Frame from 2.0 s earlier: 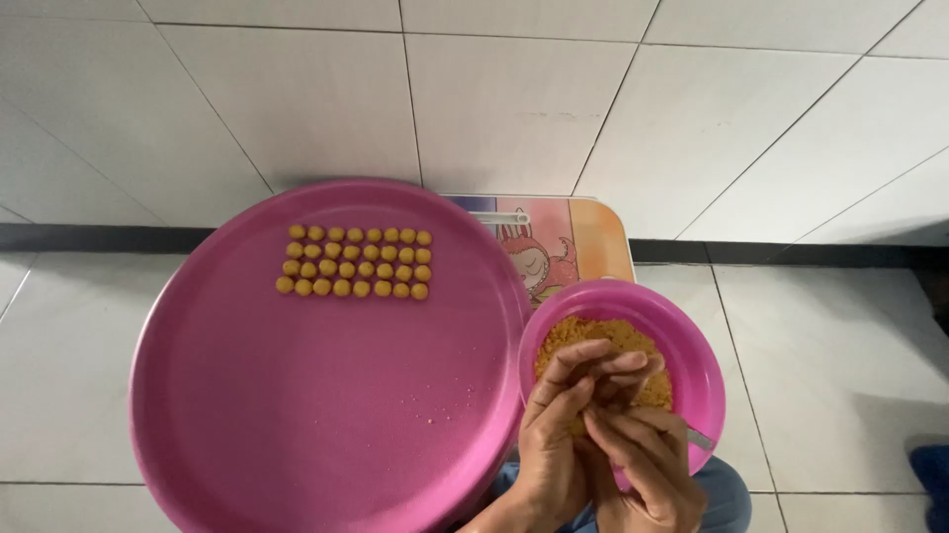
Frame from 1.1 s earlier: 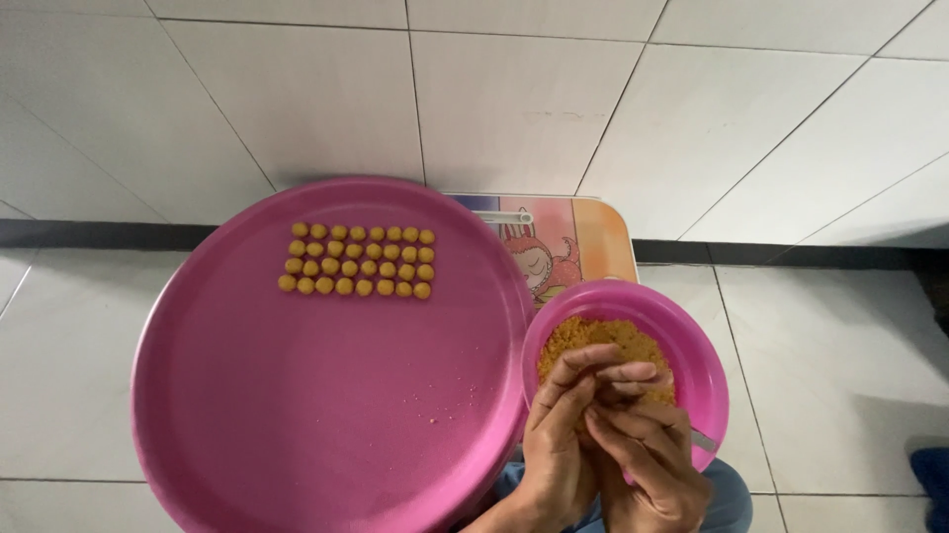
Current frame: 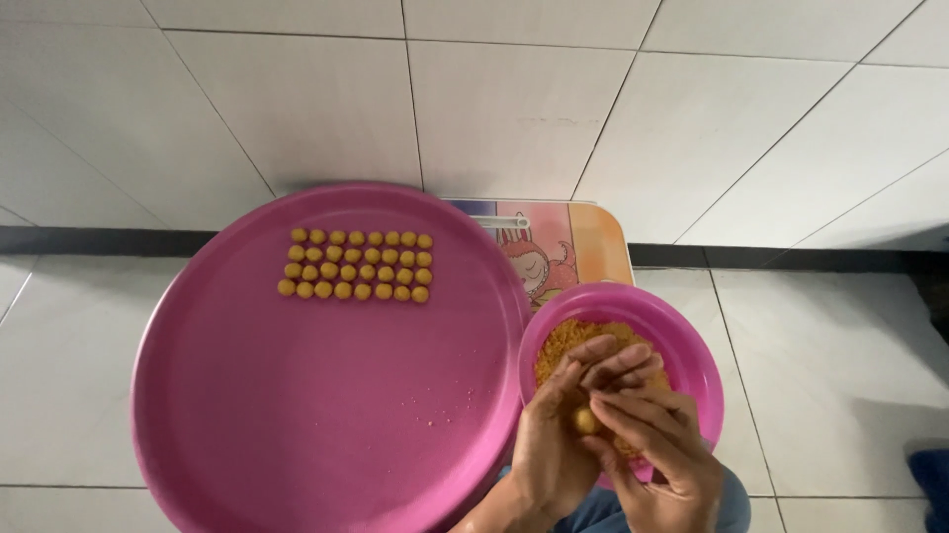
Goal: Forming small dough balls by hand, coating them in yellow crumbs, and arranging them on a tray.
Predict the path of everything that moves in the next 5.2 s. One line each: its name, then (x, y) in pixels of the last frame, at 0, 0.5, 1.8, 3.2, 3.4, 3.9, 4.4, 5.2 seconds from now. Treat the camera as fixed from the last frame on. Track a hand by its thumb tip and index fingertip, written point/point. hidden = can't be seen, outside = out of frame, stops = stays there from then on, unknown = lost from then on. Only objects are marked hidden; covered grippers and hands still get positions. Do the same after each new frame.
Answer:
left hand: (578, 359)/(620, 341) (591, 366)/(600, 335) (584, 363)/(606, 341) (585, 381)/(603, 369) (574, 368)/(608, 347) (583, 378)/(599, 356) (580, 376)/(601, 349) (582, 379)/(607, 353)
right hand: (581, 436)/(598, 402) (575, 418)/(586, 407) (584, 420)/(583, 401) (560, 425)/(573, 415) (574, 421)/(585, 405) (568, 424)/(576, 414) (572, 435)/(592, 401) (572, 444)/(586, 410)

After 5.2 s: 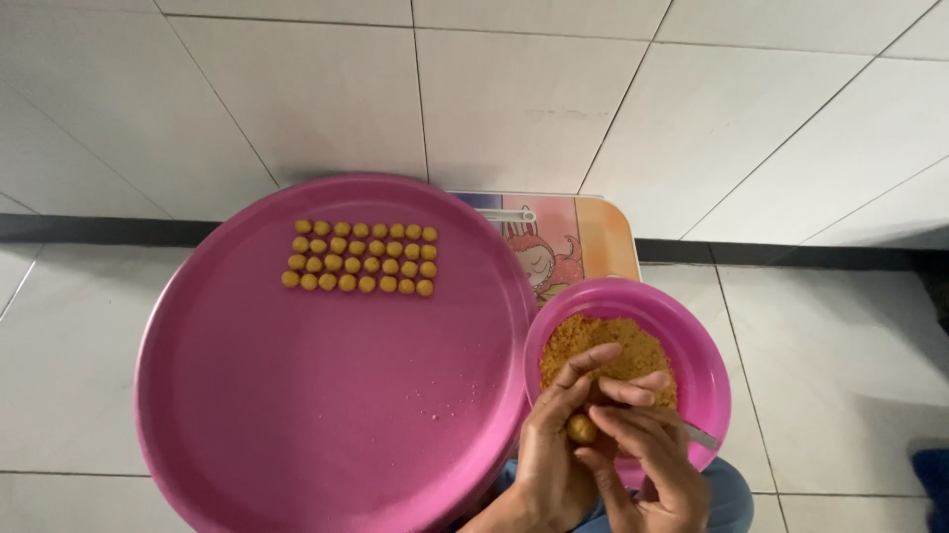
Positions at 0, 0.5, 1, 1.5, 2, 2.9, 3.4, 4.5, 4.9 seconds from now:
left hand: (591, 380)/(616, 354) (592, 381)/(615, 356) (583, 373)/(612, 349) (589, 369)/(627, 346) (603, 370)/(629, 348) (602, 362)/(630, 346) (593, 357)/(631, 347) (589, 365)/(629, 365) (587, 357)/(636, 352)
right hand: (580, 446)/(594, 412) (569, 433)/(585, 416) (572, 448)/(582, 415) (583, 425)/(590, 407) (577, 428)/(588, 413) (588, 419)/(595, 408) (600, 428)/(597, 398) (579, 429)/(579, 413) (595, 441)/(596, 415)

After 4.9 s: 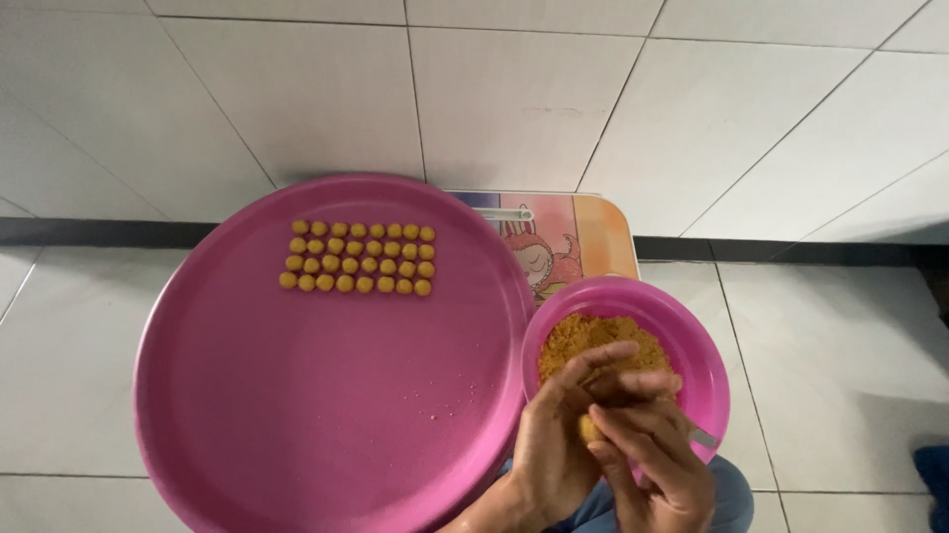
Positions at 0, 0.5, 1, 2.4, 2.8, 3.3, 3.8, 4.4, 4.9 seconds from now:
left hand: (587, 356)/(636, 351) (585, 364)/(625, 369) (583, 367)/(628, 367) (580, 357)/(630, 361) (571, 355)/(622, 359) (573, 363)/(623, 367) (596, 380)/(625, 364) (587, 377)/(616, 355) (592, 386)/(611, 366)
right hand: (595, 441)/(595, 414) (581, 430)/(588, 416) (591, 447)/(590, 415) (598, 431)/(584, 398) (576, 439)/(583, 398) (574, 440)/(577, 417) (582, 450)/(585, 420) (582, 444)/(590, 404) (584, 440)/(582, 420)

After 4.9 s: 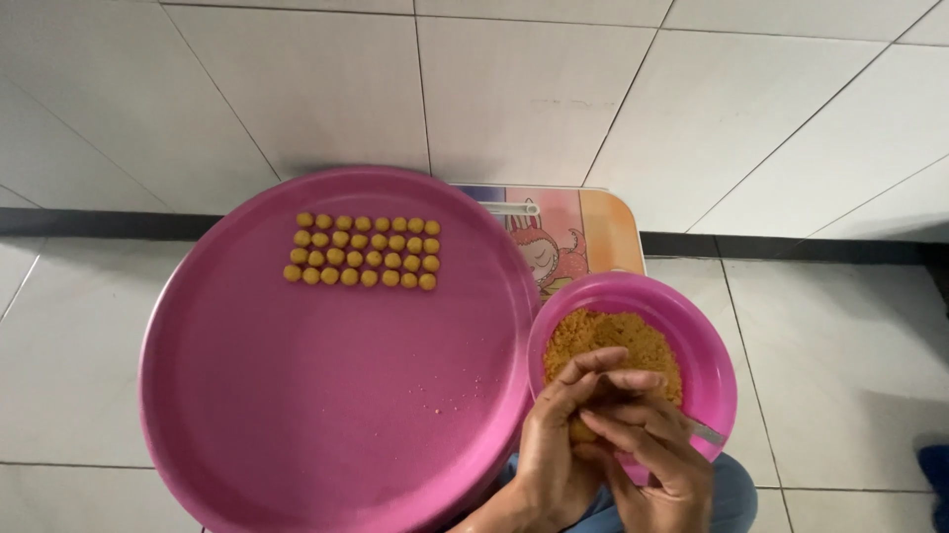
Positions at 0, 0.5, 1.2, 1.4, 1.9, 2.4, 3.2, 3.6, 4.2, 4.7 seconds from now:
small yellow dough ball: (581, 429) (583, 426) (585, 422) (585, 420) (587, 419) (589, 418) (595, 418) (598, 418) (616, 417) (609, 423)
left hand: (598, 381)/(617, 362) (602, 372)/(630, 349) (599, 369)/(636, 354) (595, 362)/(629, 348) (597, 374)/(627, 351) (593, 367)/(623, 345) (595, 366)/(623, 344) (606, 355)/(636, 331) (593, 347)/(637, 299) (597, 341)/(649, 324)
right hand: (588, 436)/(587, 415) (586, 441)/(594, 413) (589, 422)/(595, 405) (592, 423)/(593, 403) (575, 427)/(592, 410) (594, 429)/(598, 401) (575, 422)/(590, 410) (615, 437)/(631, 388) (672, 351)/(636, 296) (654, 354)/(651, 285)

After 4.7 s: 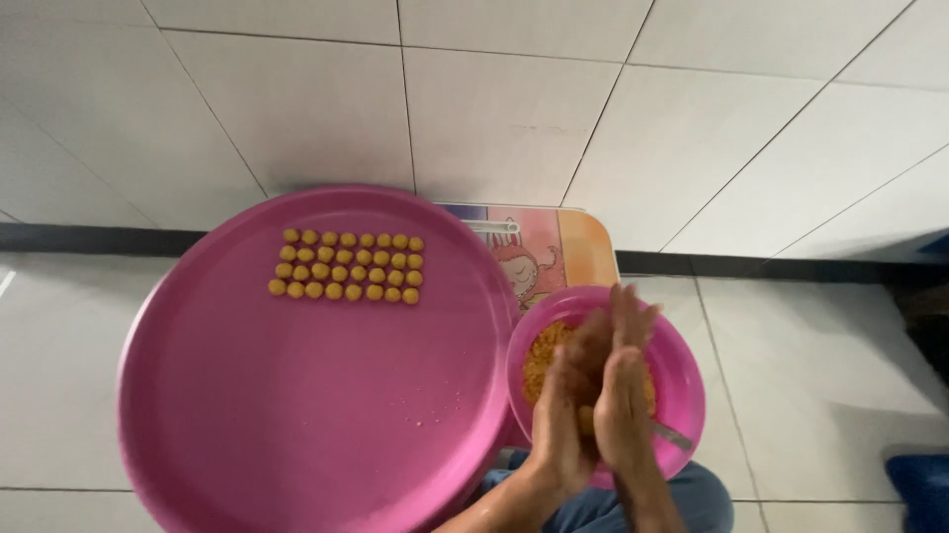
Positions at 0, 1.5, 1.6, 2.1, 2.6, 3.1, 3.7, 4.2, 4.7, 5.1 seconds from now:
small yellow dough ball: (587, 420) (484, 384) (466, 364) (455, 322) (444, 319) stops
metal spoon: (669, 434) (669, 434) (669, 434) (669, 434) (669, 434) (669, 434) (669, 434) (669, 434) (669, 434) (667, 394)
left hand: (575, 344)/(624, 327) (378, 437)/(379, 399) (356, 434)/(361, 406) (305, 435)/(314, 411) (302, 435)/(309, 411) (308, 438)/(311, 414) (310, 445)/(312, 413) (331, 437)/(335, 407) (465, 446)/(465, 413) (576, 435)/(576, 404)
right hand: (626, 351)/(624, 290) (432, 403)/(453, 375) (420, 374)/(436, 359) (418, 324)/(430, 315) (410, 322)/(421, 311) (408, 319)/(418, 309) (421, 317)/(425, 302) (519, 324)/(498, 332) (648, 394)/(660, 350) (702, 410)/(684, 386)

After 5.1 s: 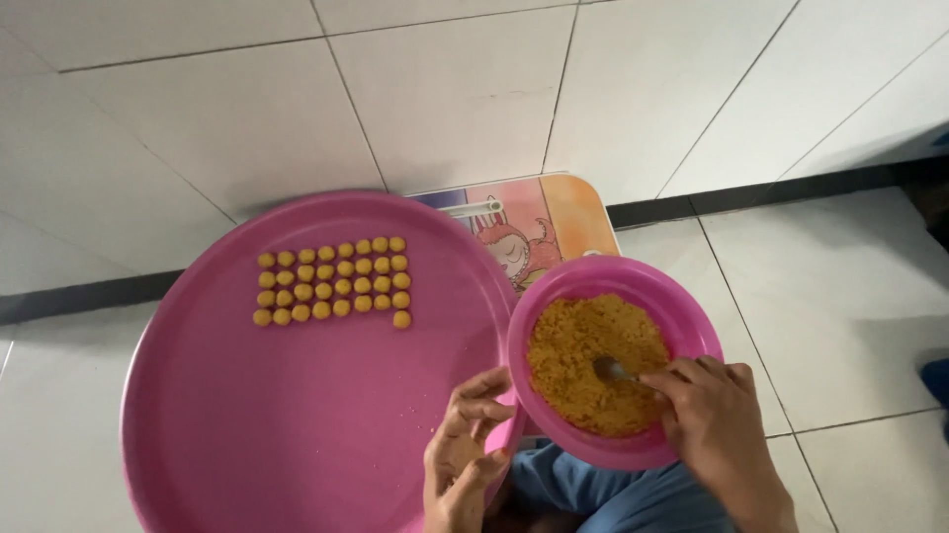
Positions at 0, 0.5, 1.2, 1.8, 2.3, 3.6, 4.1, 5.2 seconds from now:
metal spoon: (636, 379) (680, 324) (637, 374) (738, 398) (698, 429) (659, 412) (667, 406) (752, 414)
left hand: (504, 451)/(510, 415) (547, 435)/(560, 402) (546, 423)/(559, 396) (543, 423)/(556, 398) (534, 423)/(548, 396) (535, 424)/(548, 397) (526, 421)/(546, 395) (622, 334)/(662, 320)
right hand: (663, 400)/(646, 375) (675, 359)/(661, 328) (643, 405)/(620, 379) (715, 435)/(702, 404) (678, 463)/(674, 442) (637, 426)/(615, 413) (651, 421)/(628, 409) (702, 415)/(690, 397)

